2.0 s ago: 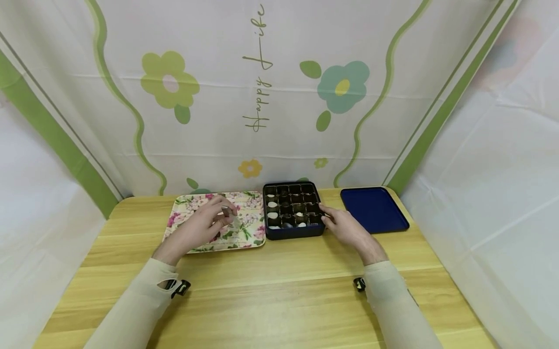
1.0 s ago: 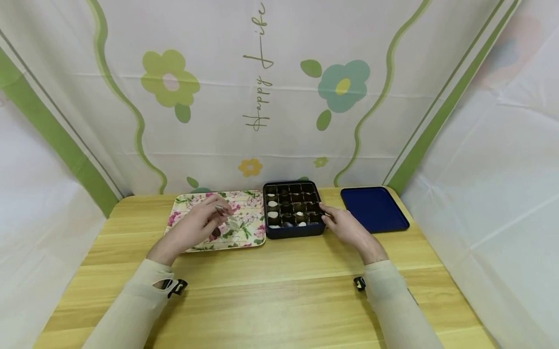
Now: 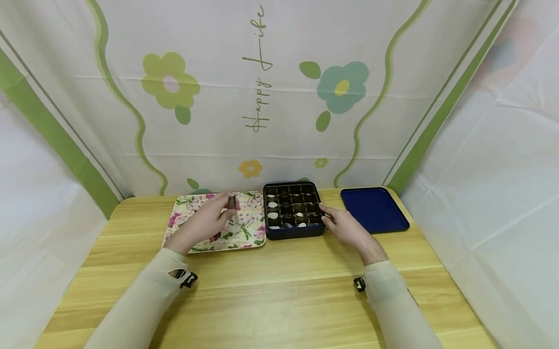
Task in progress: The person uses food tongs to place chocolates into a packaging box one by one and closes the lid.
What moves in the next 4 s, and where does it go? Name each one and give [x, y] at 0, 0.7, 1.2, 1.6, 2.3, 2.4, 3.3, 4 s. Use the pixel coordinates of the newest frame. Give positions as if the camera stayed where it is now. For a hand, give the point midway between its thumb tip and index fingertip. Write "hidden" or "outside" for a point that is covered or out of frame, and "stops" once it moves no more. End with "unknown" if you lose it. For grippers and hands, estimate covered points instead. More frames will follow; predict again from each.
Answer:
small food tongs: [233, 210] [294, 177] [294, 177] [247, 169] [174, 198] [174, 200] [182, 203] [250, 179]
white chocolate: [235, 223] [298, 195] [297, 201] stops
white chocolate: hidden [189, 220] [189, 220] [189, 220] [189, 220] [189, 220] [190, 221] [256, 192]
left hand: [235, 211] [298, 176] [296, 172] [249, 166] [172, 193] [172, 198] [180, 198] [253, 176]

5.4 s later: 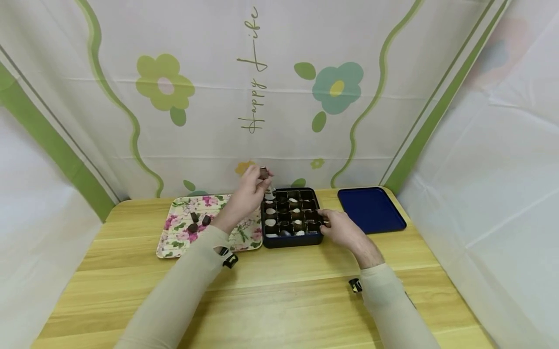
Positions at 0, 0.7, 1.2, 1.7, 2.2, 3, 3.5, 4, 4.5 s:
small food tongs: [266, 181] [204, 193] [198, 202] [201, 206] [201, 201] [212, 204] [245, 201] [300, 206] [307, 211]
dark square chocolate: [206, 220] [206, 220] [206, 220] [221, 226] [218, 225] [221, 222] [255, 218] [309, 226] [313, 230]
left hand: [271, 178] [206, 190] [198, 198] [195, 197] [199, 196] [213, 199] [248, 197] [303, 203] [312, 206]

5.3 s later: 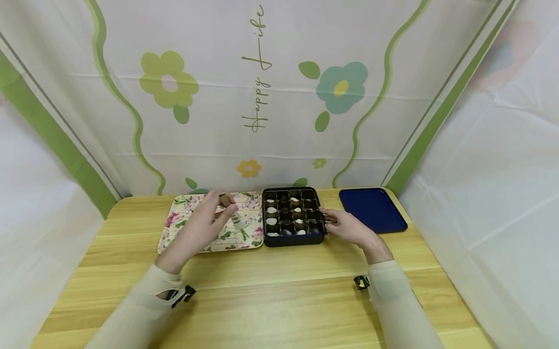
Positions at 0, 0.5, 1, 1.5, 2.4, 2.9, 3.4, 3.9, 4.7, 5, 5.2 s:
small food tongs: [231, 209] [202, 221] [205, 215] [196, 205] [219, 215] [247, 198] [296, 197] [308, 200] [231, 192] [198, 197] [188, 201]
dark rounded chocolate: [213, 233] [213, 233] [220, 234] [222, 231] [226, 231] [255, 216] [305, 213] [313, 220] stops
left hand: [234, 207] [205, 222] [202, 205] [193, 197] [220, 213] [248, 198] [298, 194] [312, 194] [232, 188] [198, 194] [188, 196]

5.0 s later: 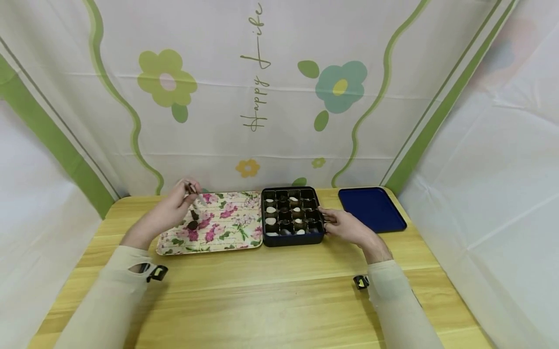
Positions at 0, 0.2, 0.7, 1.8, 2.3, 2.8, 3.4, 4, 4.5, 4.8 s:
small food tongs: [197, 197] [187, 200] [189, 202] [212, 210] [214, 197] [217, 194] [284, 193] [310, 197] [273, 192] [238, 197]
dark oblong chocolate: [195, 215] [195, 215] [196, 214] [220, 214] [220, 207] [223, 206] [289, 201] [311, 209] stops
left hand: [196, 193] [186, 195] [189, 198] [213, 210] [216, 195] [220, 193] [286, 192] [314, 194] [277, 190] [241, 195]

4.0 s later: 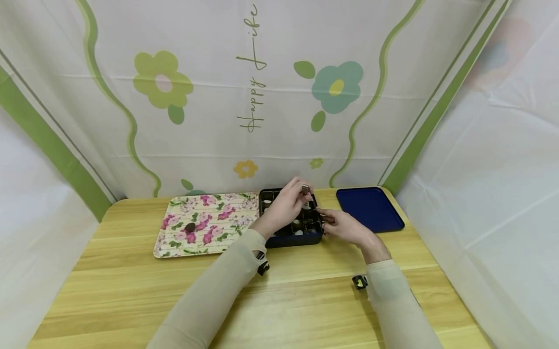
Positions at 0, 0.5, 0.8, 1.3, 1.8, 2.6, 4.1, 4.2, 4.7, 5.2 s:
small food tongs: [307, 198] [270, 193] [236, 198] [190, 211] [184, 215] [198, 209] [249, 191] [264, 188] [302, 180] [286, 176]
dark round chocolate: [190, 228] [190, 228] [190, 228] [190, 228] [192, 224] [219, 230] [258, 206] [272, 201] [305, 199] [305, 201]
left hand: [311, 194] [274, 191] [238, 196] [193, 208] [184, 212] [193, 197] [252, 191] [266, 186] [307, 175] [290, 171]

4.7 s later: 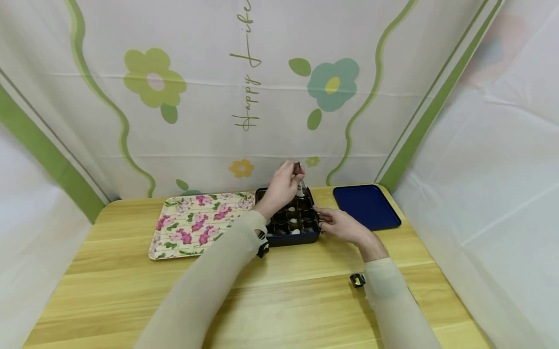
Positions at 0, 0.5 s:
small food tongs: [299, 179] [282, 176]
left hand: [304, 174] [286, 170]

